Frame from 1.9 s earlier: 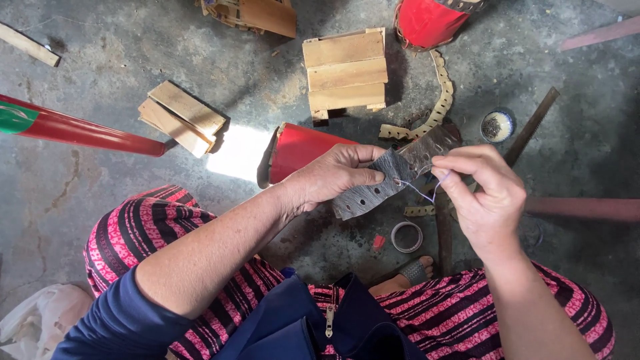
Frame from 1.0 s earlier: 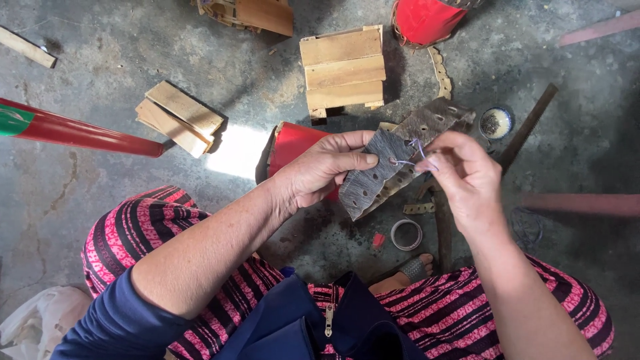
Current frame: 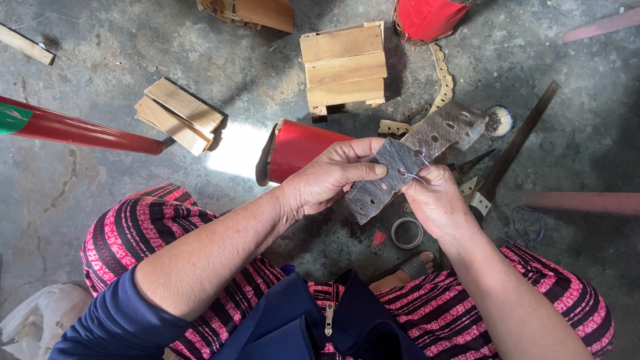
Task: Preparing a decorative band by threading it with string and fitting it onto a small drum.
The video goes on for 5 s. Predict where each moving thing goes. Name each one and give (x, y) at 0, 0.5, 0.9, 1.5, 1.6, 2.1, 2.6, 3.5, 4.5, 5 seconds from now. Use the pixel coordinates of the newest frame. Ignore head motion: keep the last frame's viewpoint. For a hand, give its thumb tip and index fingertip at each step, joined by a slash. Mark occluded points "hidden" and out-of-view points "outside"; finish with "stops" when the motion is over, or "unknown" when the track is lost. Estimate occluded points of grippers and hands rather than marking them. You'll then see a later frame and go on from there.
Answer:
perforated gray-brown hide band: (412, 155) (415, 160) (426, 153) (425, 148) (425, 148) (420, 149) (415, 154) (414, 161) (405, 162) (403, 162)
thin purple string: (416, 170) (409, 180) (405, 160) (410, 168) (414, 166) (402, 158) (402, 163) (413, 190) stops
left hand: (383, 171)/(396, 153) (382, 177)/(398, 157) (370, 163)/(389, 140) (370, 165)/(389, 142) (369, 165)/(387, 143) (369, 164)/(387, 142) (372, 170)/(388, 150) (377, 175)/(393, 157) (375, 174)/(391, 157) (373, 179)/(394, 158)
right hand: (393, 179)/(395, 165) (387, 185)/(382, 181) (411, 167)/(411, 168) (398, 187)/(394, 191) (398, 187)/(396, 189) (422, 167)/(419, 163) (425, 171)/(426, 156) (416, 173)/(425, 161) (432, 164)/(445, 153) (424, 168)/(433, 151)

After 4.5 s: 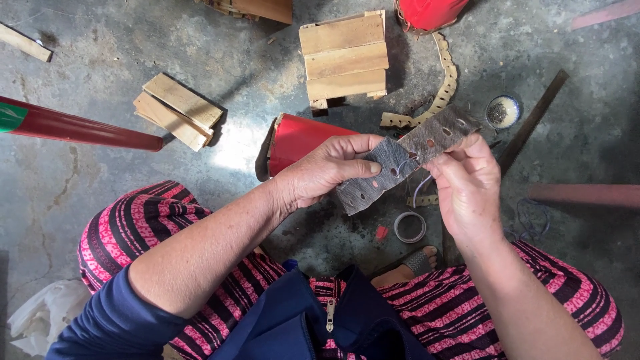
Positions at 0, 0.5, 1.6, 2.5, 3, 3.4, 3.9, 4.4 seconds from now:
perforated gray-brown hide band: (408, 156) (406, 156) (398, 168) (393, 171) (388, 168) (388, 166) (392, 163) (404, 153)
thin purple string: (418, 184) (416, 185) (412, 182) (403, 175) (390, 165) (390, 160) (395, 157) (396, 147)
left hand: (377, 168)/(393, 151) (375, 173)/(396, 152) (381, 178)/(398, 161) (378, 182)/(398, 161) (378, 179)/(393, 163) (379, 178)/(392, 161) (374, 169)/(388, 150) (373, 160)/(386, 141)
right hand: (436, 157)/(450, 145) (428, 161)/(437, 144) (427, 157)/(424, 158) (420, 174)/(415, 168) (403, 187)/(390, 177) (396, 188)/(384, 171) (413, 168)/(413, 153) (441, 154)/(431, 138)

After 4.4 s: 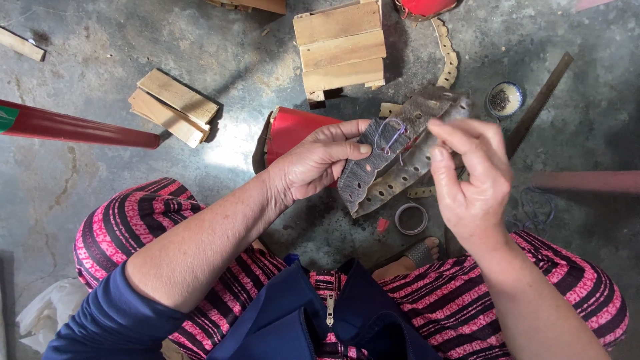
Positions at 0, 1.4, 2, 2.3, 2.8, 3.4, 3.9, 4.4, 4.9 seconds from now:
thin purple string: (391, 137) (385, 149) (392, 138) (391, 146) (391, 140) (388, 147) stops
right hand: (437, 142)/(426, 126) (380, 179)/(396, 159) (411, 155)/(411, 152) (389, 171)/(391, 172) (396, 166)/(394, 169) (418, 150)/(405, 133) (410, 158)/(386, 145) (430, 143)/(422, 145) (399, 171)/(391, 163)

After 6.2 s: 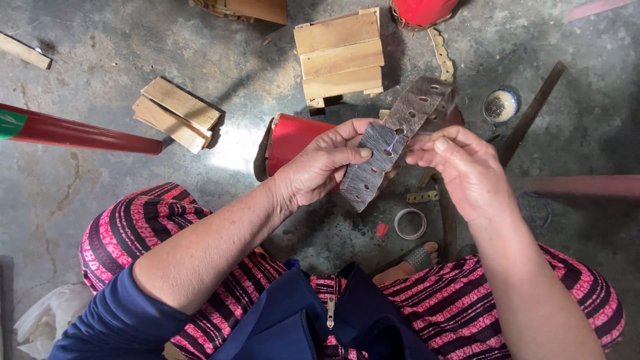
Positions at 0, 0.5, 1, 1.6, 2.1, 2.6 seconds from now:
perforated gray-brown hide band: (394, 138) (405, 128) (403, 128) (395, 148) (403, 132) (418, 137)
thin purple string: (402, 143) (416, 149) (411, 151) (413, 151) (396, 153) (386, 153)
left hand: (369, 154)/(381, 125) (371, 147)/(390, 117) (376, 160)/(395, 131) (377, 139)/(393, 125) (377, 144)/(386, 139) (358, 134)/(371, 137)
right hand: (440, 144)/(433, 142) (450, 143)/(444, 137) (448, 144)/(440, 144) (444, 147)/(435, 146) (436, 148)/(428, 147) (419, 155)/(410, 156)

